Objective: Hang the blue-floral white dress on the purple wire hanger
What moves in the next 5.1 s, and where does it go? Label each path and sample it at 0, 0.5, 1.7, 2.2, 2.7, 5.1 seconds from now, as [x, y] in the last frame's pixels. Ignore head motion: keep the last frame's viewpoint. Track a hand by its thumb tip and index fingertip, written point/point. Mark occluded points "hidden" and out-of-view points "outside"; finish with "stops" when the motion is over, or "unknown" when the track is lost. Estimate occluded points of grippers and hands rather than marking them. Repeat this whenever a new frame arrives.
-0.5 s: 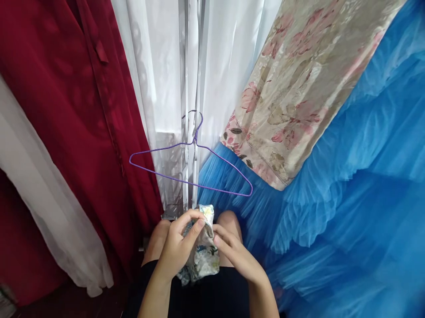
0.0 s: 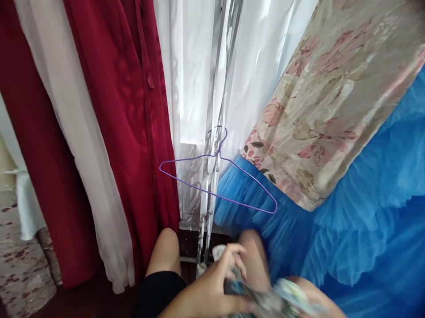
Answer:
blue-floral white dress: [272, 299] [232, 269] [219, 228] [218, 223] [206, 223] [190, 226]
left hand: outside/[249, 257] [165, 228]/[166, 226] [190, 165]/[178, 175] [180, 162]/[170, 173] [168, 171]/[173, 172] unknown
right hand: [294, 314]/[279, 295] [291, 268]/[281, 251] [273, 194]/[269, 198] [270, 181]/[268, 188] [260, 187]/[251, 194] [203, 249]/[207, 267]

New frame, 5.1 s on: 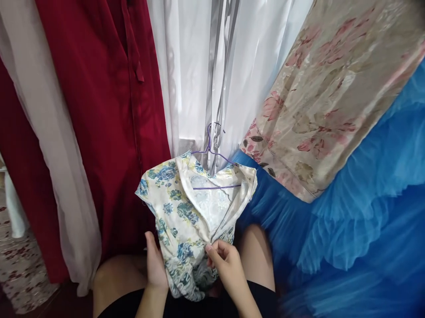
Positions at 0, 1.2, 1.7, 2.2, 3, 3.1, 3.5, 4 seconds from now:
blue-floral white dress: [193, 221] [209, 216] [205, 216] [210, 216] [252, 262] [260, 267] [238, 242] [217, 224]
right hand: [206, 242]/[211, 259] [214, 160]/[211, 167] [213, 173]/[214, 182] [206, 206]/[210, 215] [260, 240]/[246, 251] [280, 256]/[268, 260] [272, 202]/[276, 206] [235, 156]/[236, 166]

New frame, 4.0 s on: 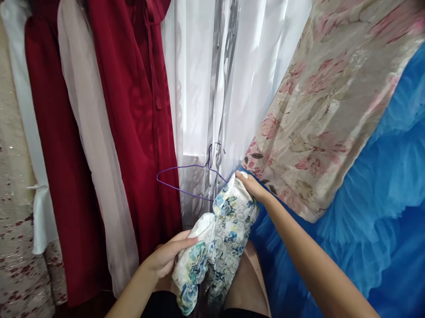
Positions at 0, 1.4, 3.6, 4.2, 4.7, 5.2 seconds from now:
blue-floral white dress: [218, 243] [212, 230] [198, 236] [202, 239] [215, 229] [210, 225]
left hand: [200, 239]/[207, 235] [181, 169]/[178, 176] [168, 246]/[166, 229] [180, 286]/[178, 269] [220, 279]/[217, 271] [222, 281]/[223, 284]
right hand: [236, 174]/[237, 183] [254, 196]/[245, 202] [262, 192]/[257, 194] [210, 256]/[213, 273] [225, 263]/[232, 279] [232, 213]/[234, 228]

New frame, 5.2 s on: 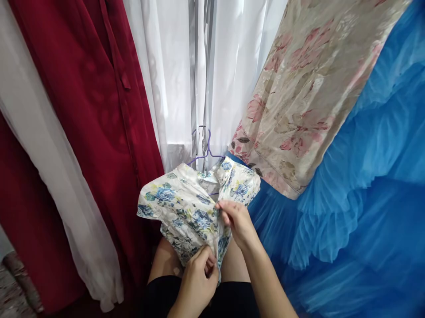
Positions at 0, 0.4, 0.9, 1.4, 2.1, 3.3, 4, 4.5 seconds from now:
blue-floral white dress: [198, 214] [200, 214] [201, 218] [207, 223] [209, 217] [231, 275] [200, 221] [195, 225]
left hand: [213, 264]/[213, 267] [200, 231]/[201, 233] [204, 168]/[205, 172] [207, 176]/[209, 181] unknown
right hand: [219, 200]/[222, 214] [215, 173]/[213, 181] [212, 182]/[214, 190] [213, 177]/[211, 188] [210, 210]/[210, 221] [261, 283]/[251, 272] [222, 185]/[225, 193] [221, 192]/[225, 199]

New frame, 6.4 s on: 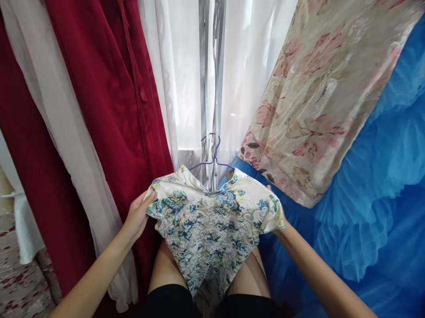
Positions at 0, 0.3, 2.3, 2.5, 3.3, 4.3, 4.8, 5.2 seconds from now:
blue-floral white dress: [211, 230] [212, 226] [196, 225] [194, 224] [213, 222] [207, 223] [204, 215] [222, 256]
left hand: [157, 190]/[160, 187] [150, 171]/[150, 165] [175, 239]/[177, 229] [189, 246]/[186, 235] [213, 257]/[214, 244] [207, 178]/[210, 179] [140, 168]/[140, 171] unknown
right hand: [272, 182]/[251, 191] [271, 181]/[259, 184] [215, 245]/[214, 245] [214, 230]/[212, 241] [208, 251]/[203, 260] [211, 183]/[206, 190] [208, 213]/[205, 221] [252, 254]/[254, 268]

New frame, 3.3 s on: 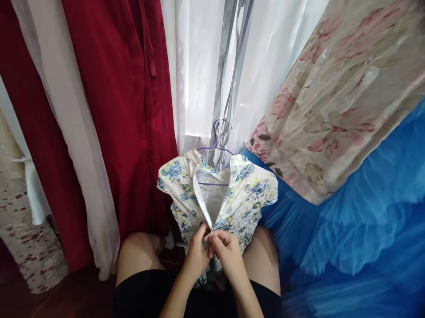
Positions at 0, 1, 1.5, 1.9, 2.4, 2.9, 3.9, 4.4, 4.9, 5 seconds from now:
blue-floral white dress: [216, 210] [214, 210] [208, 203] [221, 243] [255, 266] [266, 272] [215, 212] [214, 206] [214, 212] [214, 212]
left hand: [213, 242]/[215, 231] [218, 166]/[220, 168] [148, 150]/[147, 153] unknown
right hand: [210, 236]/[204, 244] [220, 172]/[215, 178] [213, 201]/[210, 208] [251, 244]/[251, 257] [258, 297]/[232, 266] [299, 275]/[281, 255] [240, 169]/[236, 168] [241, 165]/[239, 168] unknown

